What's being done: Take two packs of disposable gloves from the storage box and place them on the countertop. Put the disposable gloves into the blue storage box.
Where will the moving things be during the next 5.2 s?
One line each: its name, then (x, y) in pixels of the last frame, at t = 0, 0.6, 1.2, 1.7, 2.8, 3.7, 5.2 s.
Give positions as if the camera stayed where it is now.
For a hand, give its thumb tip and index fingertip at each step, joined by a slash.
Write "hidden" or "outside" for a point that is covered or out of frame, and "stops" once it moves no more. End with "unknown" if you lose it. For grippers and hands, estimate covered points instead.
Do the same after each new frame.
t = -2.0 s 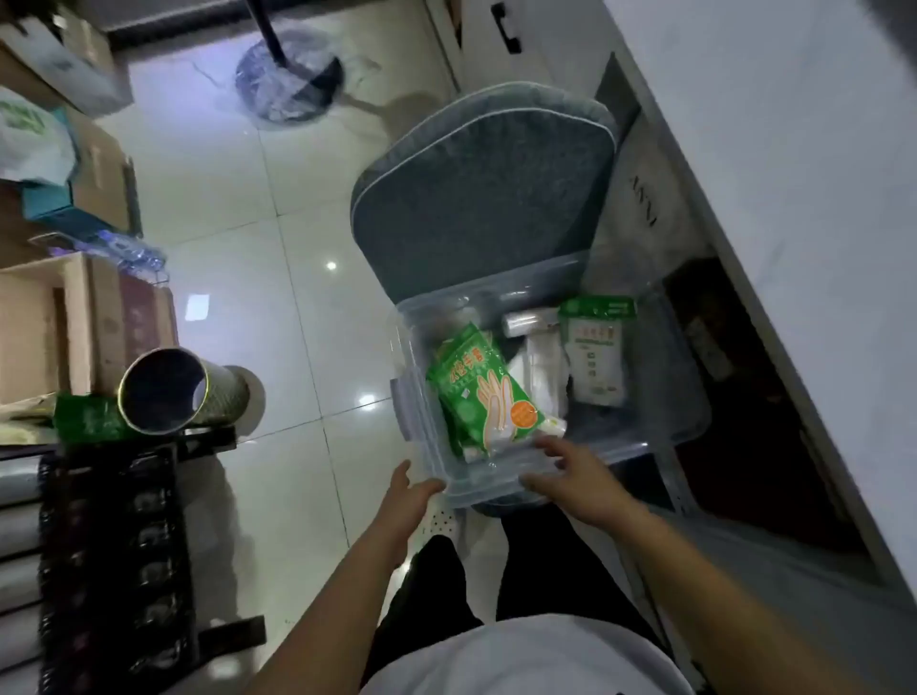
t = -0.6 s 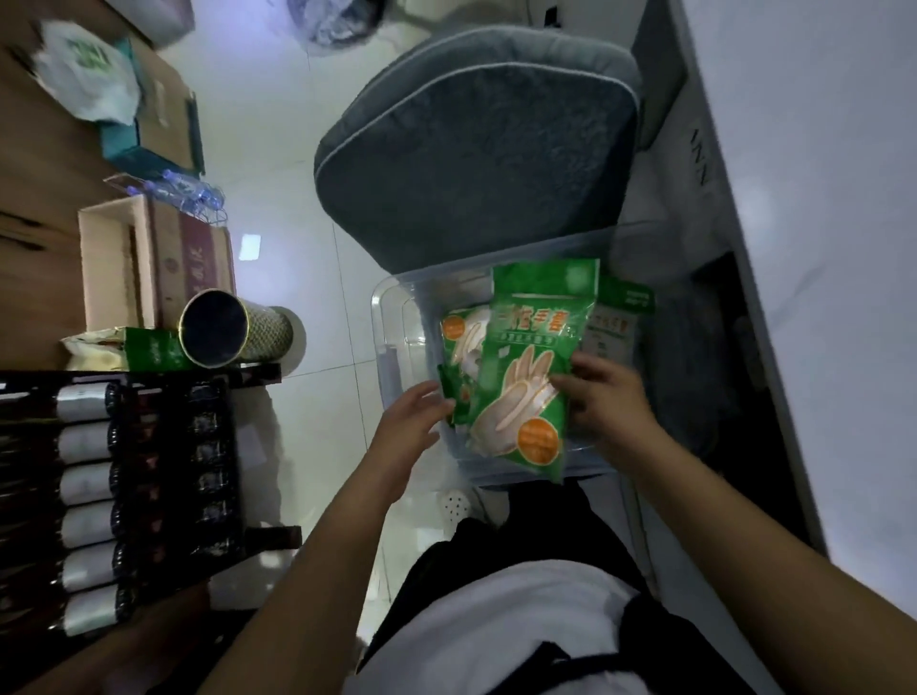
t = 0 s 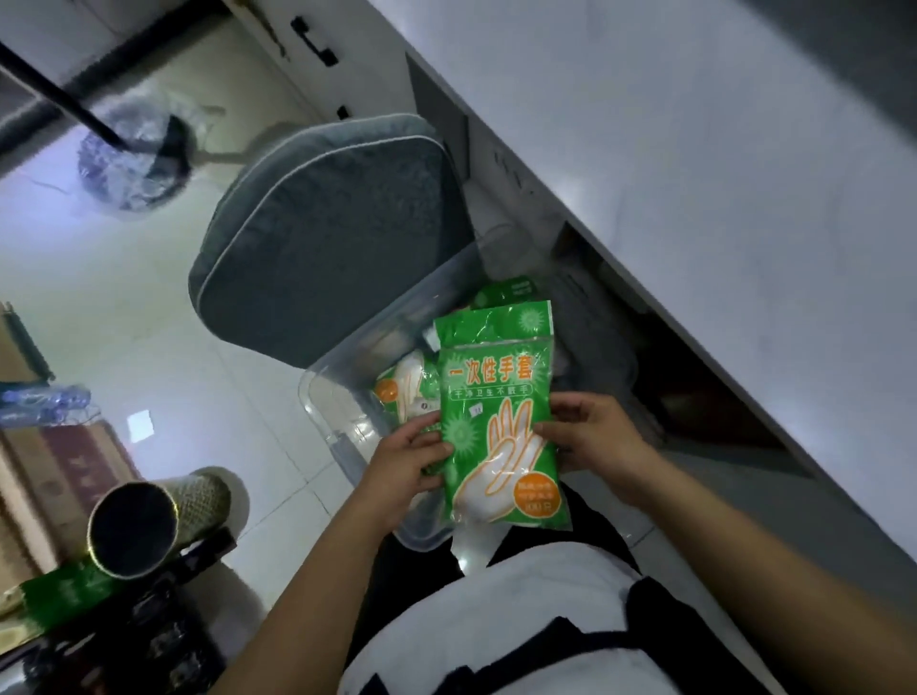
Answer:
green disposable glove pack with sticker: (499, 418) (560, 549) (591, 563) (634, 593) outside outside outside
green disposable glove pack with white back: (509, 294) (509, 294) (534, 344) (481, 385) outside outside hidden
left hand: (450, 454)/(447, 419) (481, 380)/(484, 360) (521, 300)/(510, 296) (493, 362)/(498, 350) outside outside outside/(905, 296)
right hand: (534, 433)/(524, 415) (570, 564)/(590, 548) (579, 584)/(594, 571) (621, 619)/(643, 599) outside outside outside

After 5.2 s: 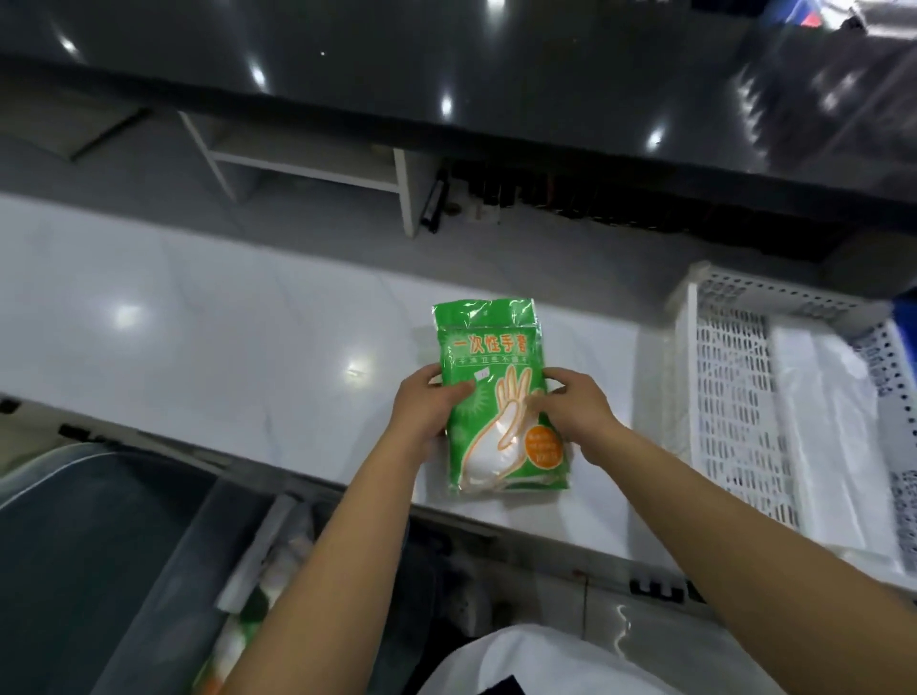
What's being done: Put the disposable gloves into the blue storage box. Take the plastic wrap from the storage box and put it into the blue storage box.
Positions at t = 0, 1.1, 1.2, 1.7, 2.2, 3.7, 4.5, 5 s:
green disposable glove pack with sticker: (499, 397) outside outside outside outside outside outside hidden
left hand: (473, 386)/(461, 372) (794, 414)/(809, 345) (834, 413)/(837, 343) outside outside outside/(907, 382) outside/(661, 623) outside
right hand: (528, 401)/(535, 374) outside/(913, 436) outside outside outside outside outside/(748, 629) outside

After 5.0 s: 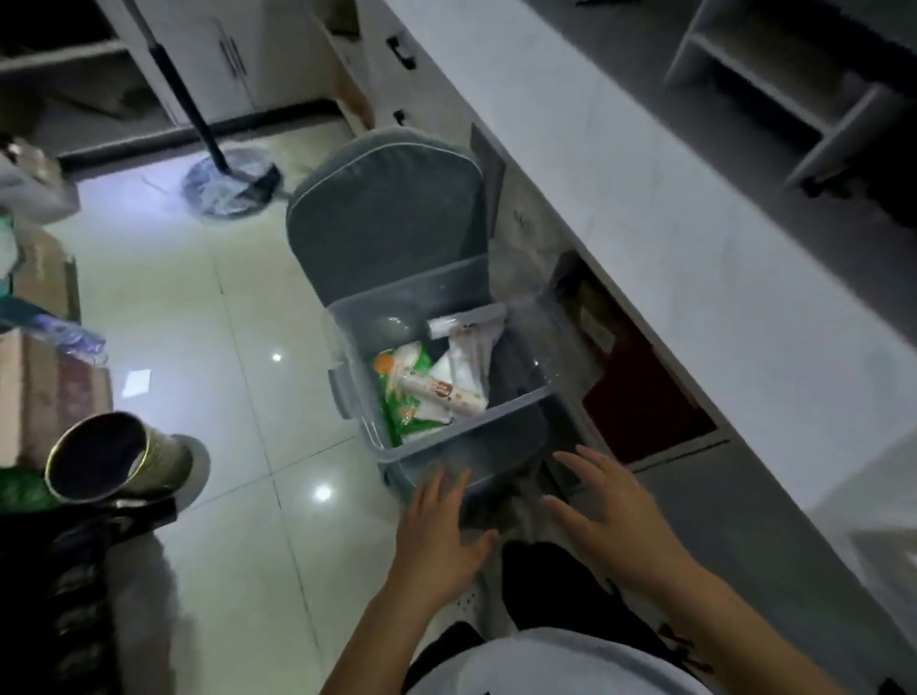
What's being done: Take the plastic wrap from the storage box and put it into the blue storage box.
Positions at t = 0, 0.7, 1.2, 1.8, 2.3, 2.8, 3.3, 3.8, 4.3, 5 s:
plastic wrap roll with brown dotted label: (441, 393) (441, 393) (441, 393) (438, 388) (410, 368) (403, 363) (394, 325) (439, 343) (648, 587) outside
plastic wrap roll with cartoon label: (467, 320) (467, 320) (467, 320) (467, 320) (466, 326) (473, 336) (491, 343) (540, 397) outside outside
left hand: (499, 527)/(467, 458) (416, 397)/(403, 372) (419, 392)/(433, 367) (432, 393)/(446, 379) (422, 365)/(411, 359) (416, 359)/(404, 354) (405, 325)/(396, 306) (453, 349)/(445, 315) (653, 622)/(672, 558) outside
right hand: (544, 494)/(553, 447) (477, 375)/(478, 368) (484, 397)/(488, 404) (475, 393)/(485, 401) (453, 305)/(454, 310) (456, 312)/(462, 321) (460, 314)/(477, 310) (512, 373)/(545, 348) outside outside

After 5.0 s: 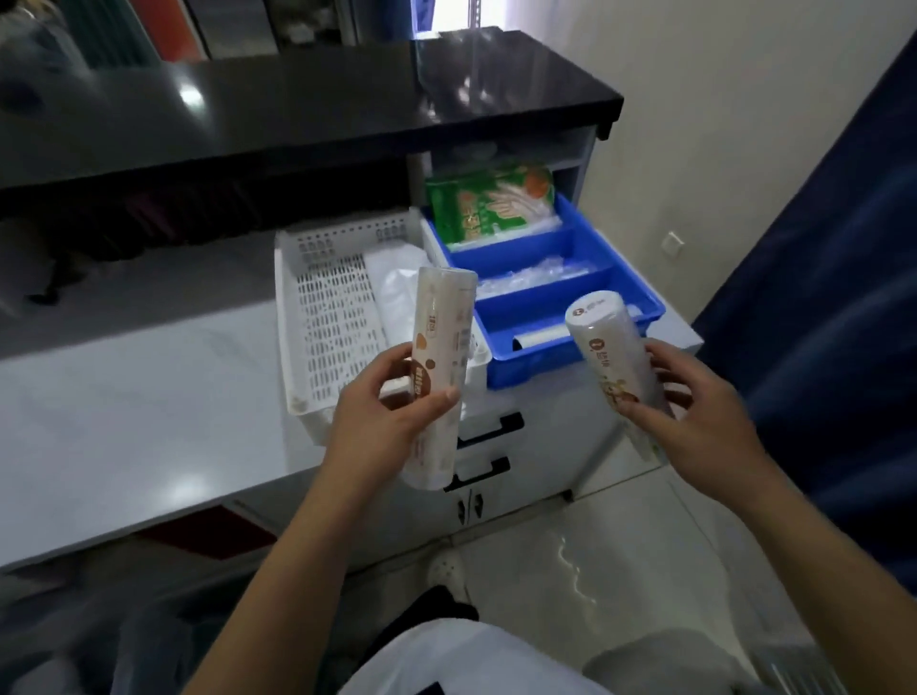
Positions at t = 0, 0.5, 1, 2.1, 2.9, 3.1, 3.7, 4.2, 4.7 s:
plastic wrap roll with brown dotted label: (438, 377) (412, 267) (443, 246) (599, 281) (601, 273) (596, 279) (596, 279) (596, 279) hidden
plastic wrap roll with cartoon label: (623, 373) (558, 295) (548, 298) hidden hidden hidden hidden hidden hidden
left hand: (454, 391)/(423, 338) (423, 274)/(406, 249) (454, 256)/(420, 234) (588, 300)/(587, 283) (576, 294)/(564, 265) (574, 312)/(559, 278) (571, 312)/(559, 280) (598, 328)/(564, 280) outside
right hand: (615, 408)/(628, 344) (576, 304)/(549, 274) (570, 290)/(558, 286) (688, 307)/(678, 287) (621, 314)/(614, 272) (614, 323)/(612, 273) (614, 335)/(617, 272) (619, 325)/(597, 287) outside

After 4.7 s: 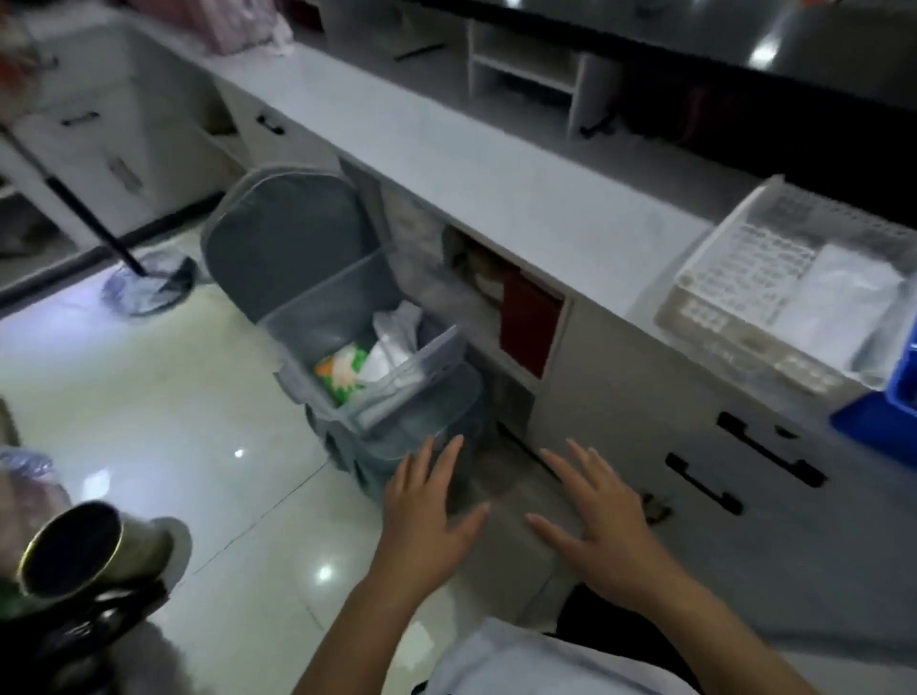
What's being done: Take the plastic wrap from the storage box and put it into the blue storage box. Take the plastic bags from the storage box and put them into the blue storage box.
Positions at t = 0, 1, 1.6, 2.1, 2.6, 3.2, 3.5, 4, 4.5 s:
bundle of white plastic bags: (390, 348) (390, 348) (390, 348) (390, 348) (384, 350) (353, 368) (345, 372) (339, 292) (354, 264)
left hand: (495, 499)/(463, 429) (291, 365)/(281, 341) (315, 352)/(327, 336) (384, 338)/(370, 347) (371, 348)/(371, 347) (337, 354)/(336, 349) (325, 349)/(325, 347) (310, 285)/(311, 274) (328, 253)/(338, 241)
right hand: (534, 513)/(548, 444) (329, 339)/(342, 323) (336, 347)/(359, 336) (371, 364)/(381, 355) (385, 363)/(398, 355) (388, 346)/(416, 348) (396, 354)/(411, 360) (354, 290)/(357, 284) (350, 266)/(355, 254)

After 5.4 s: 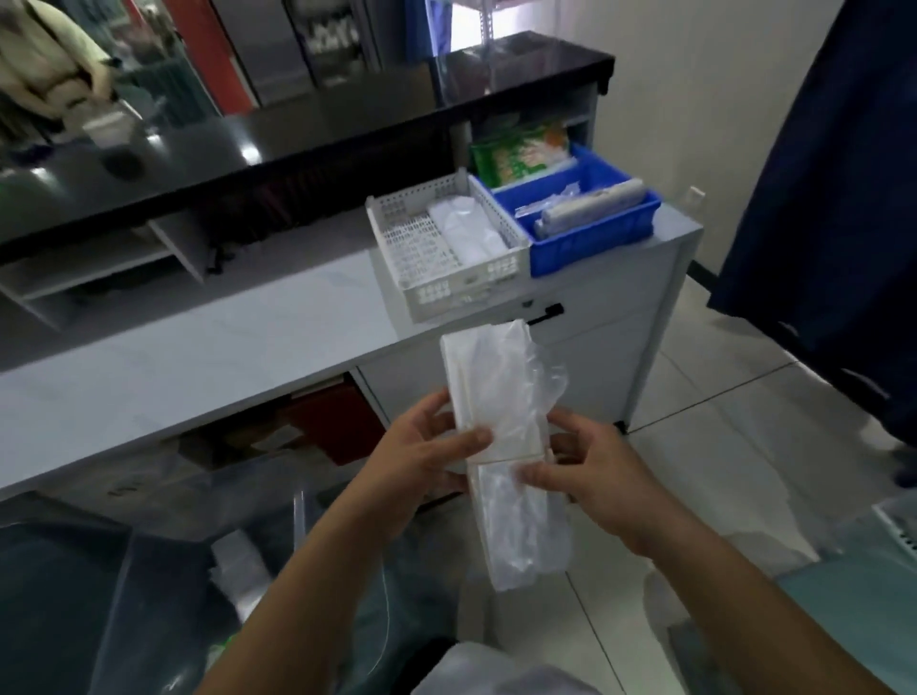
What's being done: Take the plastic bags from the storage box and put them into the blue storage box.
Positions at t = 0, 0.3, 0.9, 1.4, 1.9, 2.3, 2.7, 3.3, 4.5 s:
bundle of white plastic bags: (504, 453) (557, 363) (518, 159) (532, 123) (551, 171) (560, 165) (563, 166) (564, 151) (543, 150)
left hand: (492, 437)/(483, 392) (535, 357)/(526, 312) (488, 201)/(490, 190) (516, 201)/(499, 182) (511, 191)/(492, 175) (523, 188)/(530, 176) (522, 189)/(528, 183) (527, 187)/(531, 172) (459, 343)/(412, 338)
right hand: (515, 468)/(513, 412) (567, 378)/(556, 351) (536, 183)/(535, 184) (568, 125)/(556, 127) (557, 183)/(537, 184) (578, 172)/(563, 176) (584, 168)/(564, 174) (585, 177)/(569, 172) (497, 326)/(474, 312)

